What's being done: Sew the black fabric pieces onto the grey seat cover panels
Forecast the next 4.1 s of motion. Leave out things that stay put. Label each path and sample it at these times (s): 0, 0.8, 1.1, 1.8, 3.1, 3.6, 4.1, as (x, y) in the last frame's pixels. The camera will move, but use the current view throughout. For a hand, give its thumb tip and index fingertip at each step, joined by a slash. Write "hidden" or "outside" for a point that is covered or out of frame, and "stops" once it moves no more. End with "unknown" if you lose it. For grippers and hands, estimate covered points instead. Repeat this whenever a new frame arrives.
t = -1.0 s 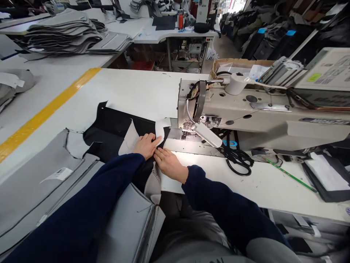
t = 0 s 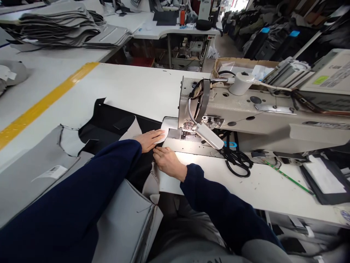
grey and black seat cover: (96, 180) (112, 177) (113, 176) (115, 174) (121, 172) (121, 173) (116, 174)
curved white fabric strip: (148, 136) (161, 140) (162, 140) (163, 139) (162, 134) (159, 138) (160, 134)
left hand: (156, 143)/(165, 137) (173, 146)/(181, 136) (175, 146)/(182, 136) (174, 146)/(178, 144) (167, 146)/(176, 141) (173, 155)/(180, 151) (179, 147)/(180, 147)
right hand: (157, 159)/(154, 156) (172, 160)/(170, 161) (174, 161)/(172, 162) (179, 164)/(177, 161) (186, 158)/(178, 148) (187, 168)/(181, 165) (186, 155)/(181, 154)

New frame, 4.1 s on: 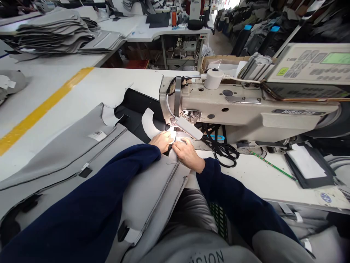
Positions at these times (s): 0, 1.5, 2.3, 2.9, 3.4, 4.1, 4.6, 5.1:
grey and black seat cover: (109, 168) (105, 144) (105, 145) (105, 142) (102, 153) (103, 149) (103, 146) (102, 145)
curved white fabric strip: (152, 131) (157, 124) (158, 125) (159, 121) (160, 123) (160, 124) (161, 126) (160, 123)
left hand: (170, 143)/(171, 143) (160, 140)/(166, 136) (168, 146)/(157, 150) (169, 145)/(166, 145) (170, 160)/(171, 154) (169, 137)/(171, 135) (170, 138)/(171, 141) (170, 139)/(170, 141)

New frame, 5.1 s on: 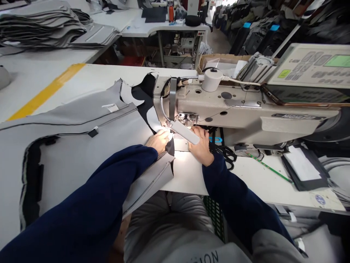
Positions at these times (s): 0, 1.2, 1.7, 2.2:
left hand: (166, 141)/(166, 143) (161, 133)/(166, 133) (163, 134)/(163, 136) (158, 137)/(160, 138)
right hand: (188, 139)/(186, 132) (168, 156)/(163, 150) (167, 155)/(163, 151) (168, 153)/(165, 152)

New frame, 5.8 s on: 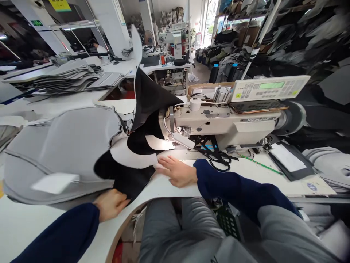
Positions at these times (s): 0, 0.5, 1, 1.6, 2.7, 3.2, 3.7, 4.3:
grey and black seat cover: (90, 150) (97, 148) (106, 150) (110, 147) (119, 159) (118, 159) (121, 155) (119, 153)
curved white fabric strip: (156, 144) (156, 144) (156, 144) (153, 146) (161, 161) (161, 161) (160, 158) (159, 157)
left hand: (127, 201)/(118, 212) (126, 134)/(130, 118) (154, 171)/(168, 166) (161, 154)/(162, 157) (170, 157)/(171, 158) (171, 156)/(171, 158) (171, 150)/(171, 155) (172, 153)/(171, 158)
right hand: (170, 184)/(156, 175) (156, 176)/(156, 177) (165, 184)/(159, 174) (159, 175)/(158, 172) (176, 167)/(171, 167) (178, 176)/(171, 164) (170, 183)/(165, 168) (167, 172)/(162, 167)

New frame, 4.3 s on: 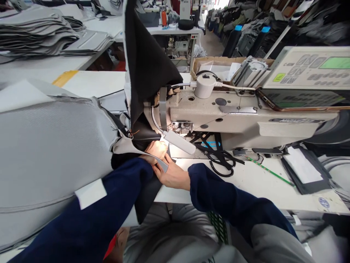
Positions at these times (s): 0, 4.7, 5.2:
grey and black seat cover: (93, 146) (63, 135) (53, 144)
curved white fabric strip: (148, 154) (128, 151) (134, 156)
left hand: (166, 148)/(164, 152) (141, 159)/(147, 148) (137, 163)/(141, 152)

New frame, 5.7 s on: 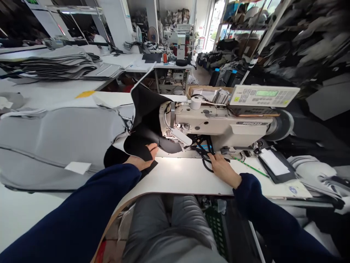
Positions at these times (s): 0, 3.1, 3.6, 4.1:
black scissors: (208, 158) (164, 166) (196, 167) (214, 161)
right hand: (217, 163)/(209, 154) (161, 159)/(160, 166) (193, 170)/(192, 161) (195, 169)/(193, 163)

